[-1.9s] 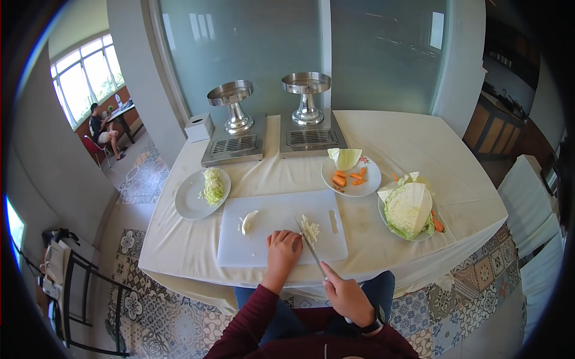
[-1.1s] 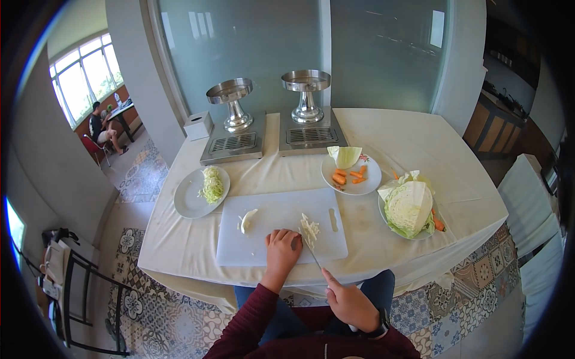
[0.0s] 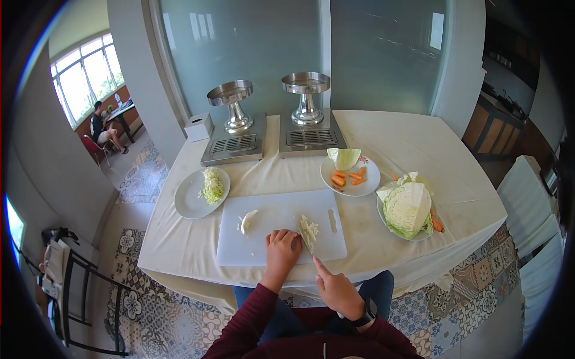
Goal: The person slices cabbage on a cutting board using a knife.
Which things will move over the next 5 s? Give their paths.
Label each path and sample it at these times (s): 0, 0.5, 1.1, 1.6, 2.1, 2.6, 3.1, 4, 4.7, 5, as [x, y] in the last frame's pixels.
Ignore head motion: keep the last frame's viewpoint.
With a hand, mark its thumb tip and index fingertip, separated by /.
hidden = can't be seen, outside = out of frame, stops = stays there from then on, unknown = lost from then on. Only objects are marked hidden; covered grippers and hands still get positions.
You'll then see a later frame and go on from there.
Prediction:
white-handled chef's knife: [313, 254] [316, 259] [316, 258] [315, 259] [319, 265] [312, 251] [316, 256] [315, 253] [316, 258] [316, 260]
left hand: [298, 240]/[297, 237] [298, 240]/[297, 236] [298, 240]/[297, 238] [299, 240]/[297, 237] [297, 240]/[296, 238] [297, 239]/[296, 238] [293, 236]/[293, 233] [295, 237]/[291, 237] [298, 251]/[296, 238] [299, 250]/[299, 237]
right hand: [317, 278]/[317, 256] [324, 285]/[324, 262] [323, 283]/[323, 261] [322, 286]/[322, 264] [326, 291]/[326, 267] [319, 278]/[319, 255] [325, 284]/[323, 263] [325, 278]/[321, 257] [326, 282]/[323, 262] [325, 283]/[322, 264]

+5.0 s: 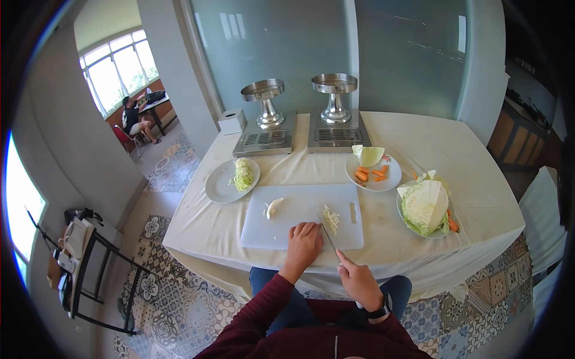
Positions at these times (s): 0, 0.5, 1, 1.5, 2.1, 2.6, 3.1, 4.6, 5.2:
white-handled chef's knife: [333, 246] [332, 247] [333, 246] [334, 244] [332, 247] [329, 242] [341, 239] [366, 254] [368, 261]
left hand: [318, 237]/[320, 225] [318, 238]/[319, 224] [318, 238]/[317, 224] [318, 237]/[315, 224] [318, 238]/[317, 225] [319, 238]/[317, 225] [327, 234]/[326, 222] [330, 207]/[333, 203] [322, 213]/[329, 206]
right hand: [339, 269]/[338, 250] [337, 270]/[338, 251] [339, 267]/[338, 249] [341, 265]/[341, 246] [337, 269]/[338, 250] [334, 264]/[335, 245] [347, 265]/[348, 246] [371, 281]/[376, 267] [373, 283]/[371, 272]

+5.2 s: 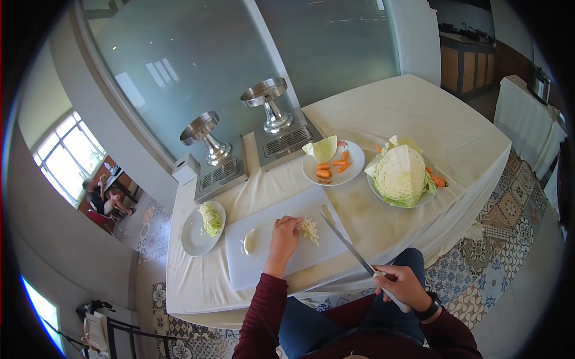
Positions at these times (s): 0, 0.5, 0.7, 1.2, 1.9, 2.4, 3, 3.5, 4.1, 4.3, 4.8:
white-handled chef's knife: [361, 260] [358, 258] [357, 257] [348, 256] [339, 259] [299, 253] [259, 253] [259, 250] [293, 246] [329, 256] [333, 270]
pile of chopped white cabbage bits: [309, 230] [314, 230] [313, 227] [311, 228] [311, 226] [268, 222] [232, 230] [233, 235] stops
left hand: [297, 228]/[300, 219] [318, 242]/[305, 219] [319, 241]/[308, 215] [314, 244]/[305, 215] [313, 234]/[310, 220] [276, 229]/[270, 217] [241, 235]/[235, 227] [241, 239]/[235, 228] [231, 223]/[228, 222] [259, 231]/[257, 228] [300, 240]/[300, 231]
right hand: [375, 280]/[370, 268] [372, 278]/[367, 268] [370, 275]/[365, 266] [359, 265]/[352, 258] [351, 269]/[344, 262] [311, 261]/[304, 255] [265, 257]/[262, 254] [266, 258]/[266, 251] [303, 258]/[300, 245] [343, 270]/[337, 257] [347, 280]/[338, 269]

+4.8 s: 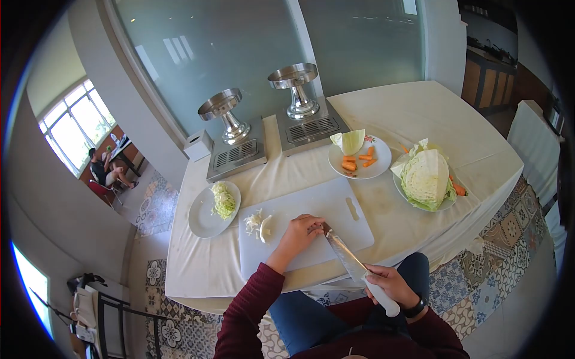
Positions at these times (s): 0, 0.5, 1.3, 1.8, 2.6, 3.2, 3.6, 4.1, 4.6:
white-handled chef's knife: [354, 266] [312, 247] [276, 241] [294, 235] [346, 206] stops
long curved cabbage strip: [263, 228] [263, 228] [263, 228] [263, 228] [280, 217] [297, 214] stops
short cabbage piece: [268, 232] [268, 232] [268, 232] [268, 232] [268, 232] [268, 232] [262, 229] [296, 226] [299, 227]
left hand: [322, 232]/[323, 222] [276, 213]/[276, 208] [251, 221]/[250, 218] [255, 220]/[254, 214] [281, 223]/[275, 219] [262, 220]/[263, 212] [266, 235]/[265, 229] [291, 225]/[293, 218] [282, 215]/[283, 208]
right hand: [368, 277]/[359, 266] [323, 256]/[314, 246] [284, 250]/[279, 240] [304, 245]/[298, 233] [357, 220]/[350, 206] stops

